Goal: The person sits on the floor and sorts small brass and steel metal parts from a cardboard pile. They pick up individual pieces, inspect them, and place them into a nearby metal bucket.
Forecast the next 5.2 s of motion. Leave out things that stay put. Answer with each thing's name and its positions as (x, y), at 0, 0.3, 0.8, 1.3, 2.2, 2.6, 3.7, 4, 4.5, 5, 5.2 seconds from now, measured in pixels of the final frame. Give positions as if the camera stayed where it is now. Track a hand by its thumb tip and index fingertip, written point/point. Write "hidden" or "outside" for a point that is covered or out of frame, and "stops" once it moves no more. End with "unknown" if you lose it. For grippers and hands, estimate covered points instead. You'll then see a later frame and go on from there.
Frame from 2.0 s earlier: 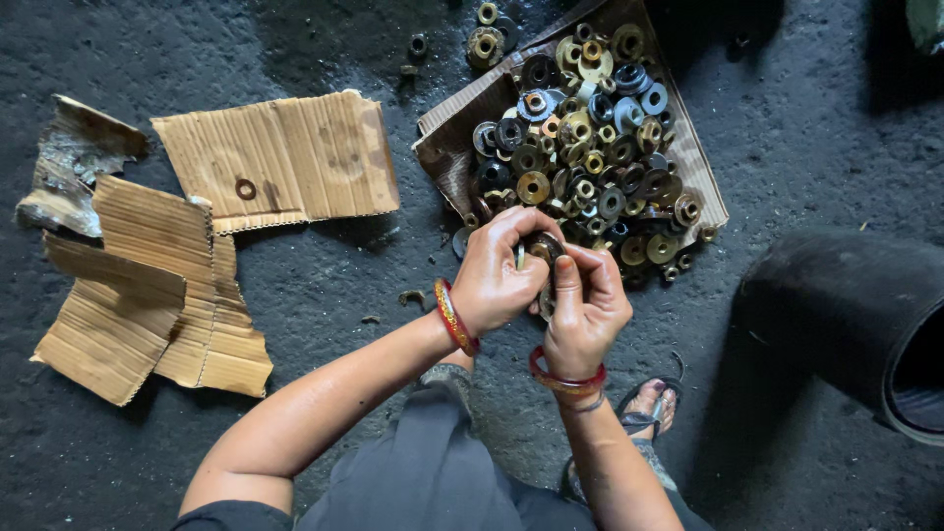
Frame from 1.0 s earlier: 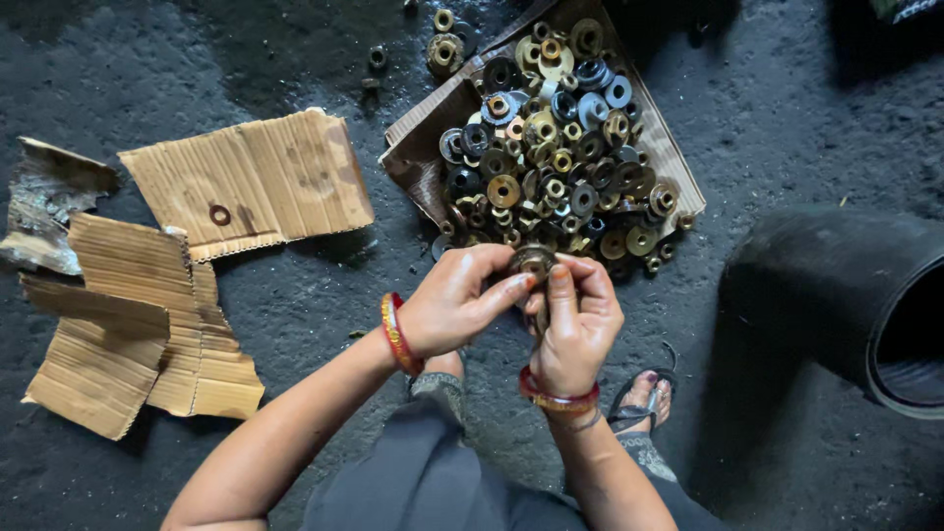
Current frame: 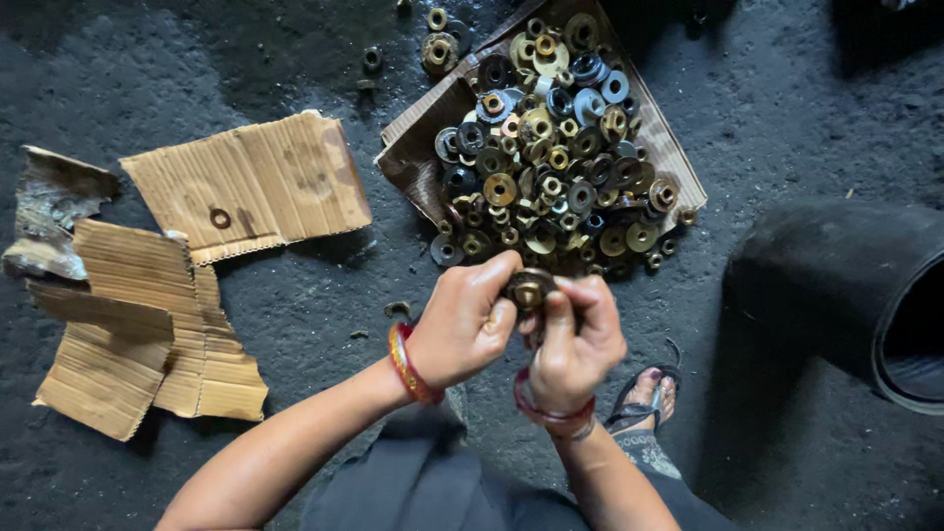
dark-rimmed brass flanged nut: (528, 289) (528, 267) (514, 278) (480, 293) (506, 284) hidden hidden hidden hidden hidden hidden
bunch of flat brass washers: (535, 333) (548, 319) (532, 328) hidden hidden (875, 350) hidden hidden hidden hidden hidden
tarnished brass flanged nut: hidden hidden hidden hidden hidden hidden hidden hidden (627, 186) (588, 233) (725, 271)
left hand: (504, 298)/(512, 289) (492, 281)/(509, 273) (496, 286)/(501, 270) (468, 303)/(474, 290) (502, 308)/(510, 250) (484, 233)/(483, 220) (465, 212)/(458, 191) (501, 199)/(470, 162) (530, 187)/(515, 146) (618, 317)/(636, 280) (628, 296)/(638, 280)
right hand: (549, 291)/(548, 292) (559, 266)/(553, 267) (537, 281)/(536, 278) (498, 302)/(498, 300) (556, 245)/(513, 249) (866, 325)/(836, 317) (587, 197)/(593, 176) (551, 198)/(578, 167) (655, 188)/(644, 181) (654, 222)/(599, 230) (772, 237)/(741, 238)

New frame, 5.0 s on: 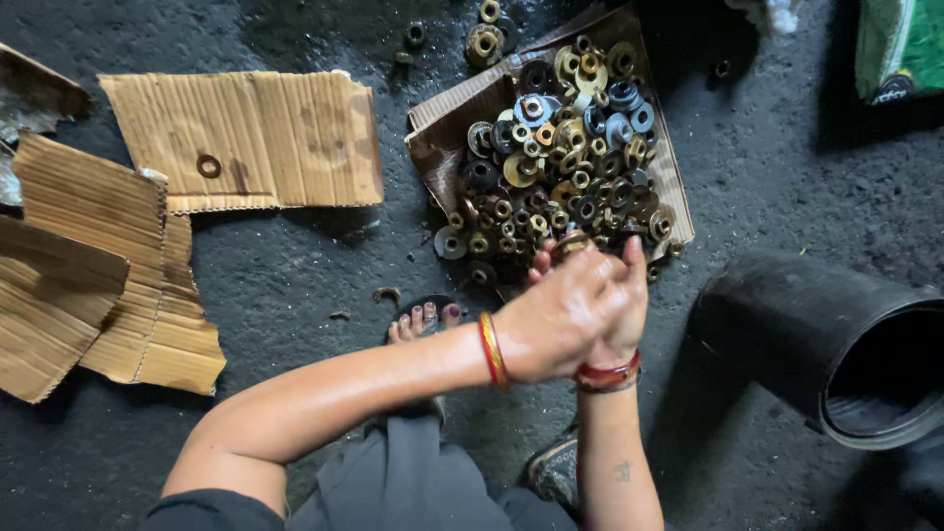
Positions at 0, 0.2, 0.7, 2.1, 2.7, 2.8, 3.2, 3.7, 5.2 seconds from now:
tarnished brass flanged nut: (572, 248) (684, 302) hidden hidden hidden hidden hidden hidden hidden
pale brass flanged nut: hidden hidden hidden (484, 248) (465, 250) (466, 253) (472, 264) hidden hidden
left hand: (597, 332)/(622, 300) (612, 314)/(625, 300) (567, 164)/(577, 149) (502, 257)/(501, 250) (497, 257)/(492, 254) (491, 258)/(487, 256) (459, 221)/(487, 242) (483, 260)/(481, 272) (442, 248)/(435, 244)
right hand: (634, 248)/(584, 247) (728, 279)/(703, 275) (913, 331)/outside (601, 230)/(608, 197) (593, 253)/(610, 240) (564, 249)/(581, 236) (620, 226)/(634, 218) (578, 246)/(579, 243) (494, 254)/(505, 226)

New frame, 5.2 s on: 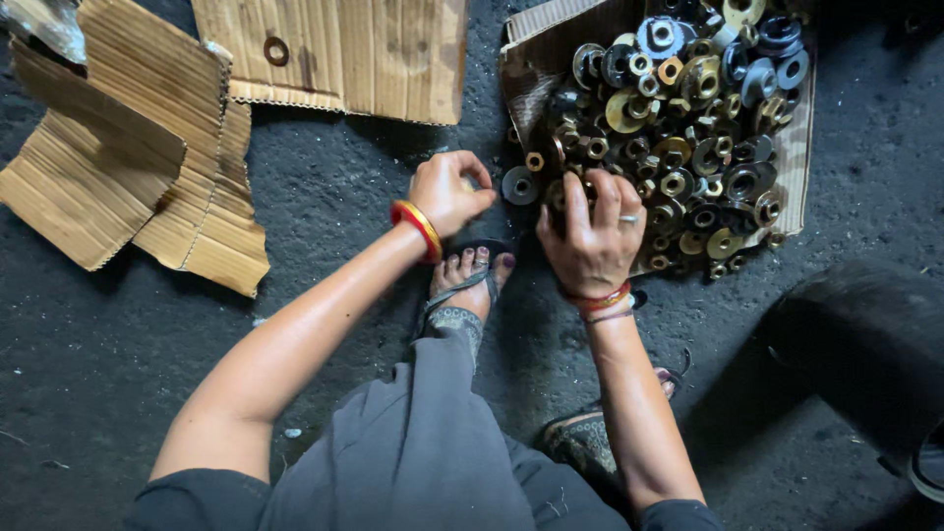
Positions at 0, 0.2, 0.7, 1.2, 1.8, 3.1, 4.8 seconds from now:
pale brass flanged nut: hidden hidden (465, 192) hidden hidden (446, 236) hidden
grey steel washer: (519, 186) (520, 188) (505, 207) (485, 187) hidden (448, 172) hidden
round brass washer: hidden hidden hidden hidden (697, 259) (580, 251) hidden
wide brass flanged disc: hidden (592, 198) (592, 198) hidden hidden (486, 183) (489, 174)
left hand: (498, 189)/(492, 184) (517, 202)/(509, 175) (502, 207)/(499, 194) (514, 168)/(511, 192) (495, 202)/(485, 181) (484, 195)/(492, 181) (502, 156)/(504, 179)
right hand: (554, 206)/(574, 178) (629, 192)/(628, 184) (548, 244)/(541, 212) (620, 252)/(624, 248) (684, 245)/(709, 258) (635, 234)/(580, 227) (910, 341)/outside

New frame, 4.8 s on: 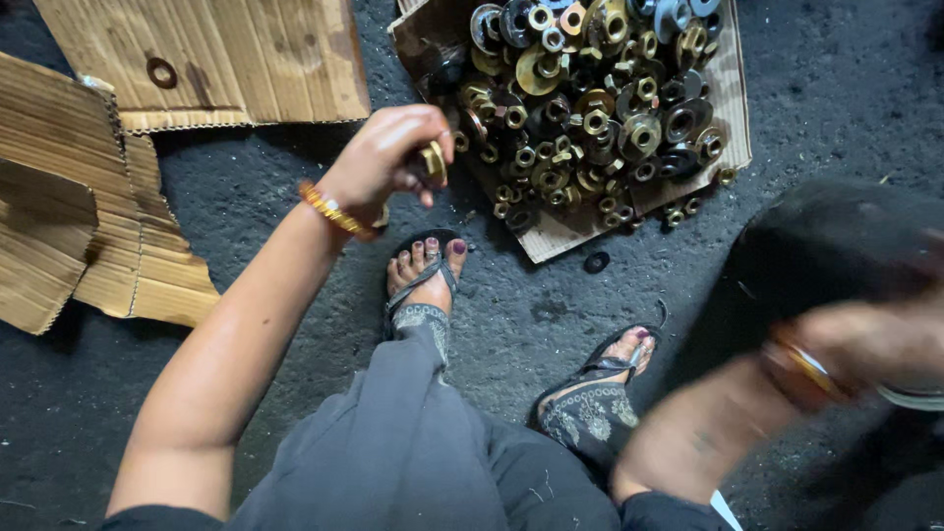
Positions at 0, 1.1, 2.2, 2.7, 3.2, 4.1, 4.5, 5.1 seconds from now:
dark metal flanged nut: hidden (613, 163) (648, 170) hidden hidden hidden hidden hidden
left hand: (441, 141)/(447, 164) (623, 98)/(635, 79) (616, 123)/(619, 121) (604, 187)/(594, 135) (616, 38)/outside (642, 52)/(619, 5) unknown
right hand: (883, 251)/(928, 235) (618, 167)/(636, 173) (719, 172)/(650, 140) outside outside (691, 114)/(713, 74) outside outside

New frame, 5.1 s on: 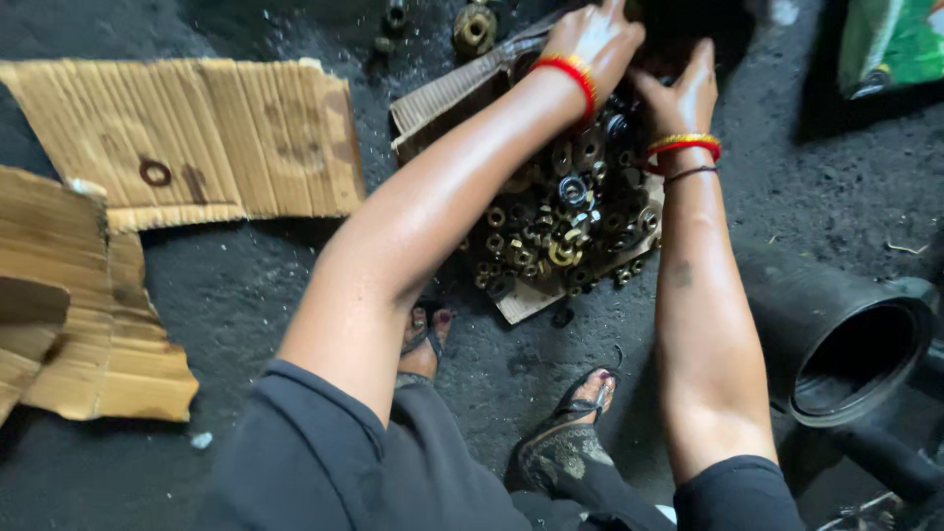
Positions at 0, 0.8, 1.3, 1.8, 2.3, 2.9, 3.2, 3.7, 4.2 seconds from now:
left hand: (639, 30)/(641, 24) (564, 112)/(561, 101) (711, 286)/(727, 271) (461, 93)/(462, 60) (431, 83)/(440, 53) outside (422, 95)/(404, 85) outside outside
right hand: (614, 49)/(663, 28) (669, 67)/(639, 107) (809, 265)/(795, 247) (738, 318)/(747, 300) (598, 256)/(612, 248) (586, 203)/(603, 202) (642, 260)/(661, 249) (746, 305)/(773, 309) (641, 240)/(678, 235)

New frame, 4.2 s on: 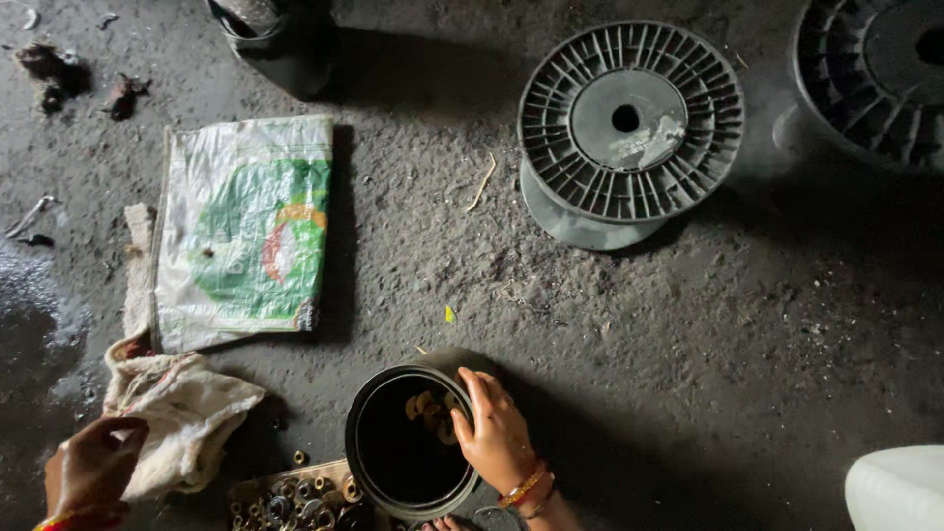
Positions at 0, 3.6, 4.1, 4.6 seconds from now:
left hand: (153, 419)/(148, 416) (113, 474)/(93, 472) outside (352, 497)/(351, 484)
right hand: (453, 410)/(463, 368) (621, 377)/(612, 335) (670, 344)/(683, 278) (443, 327)/(397, 286)

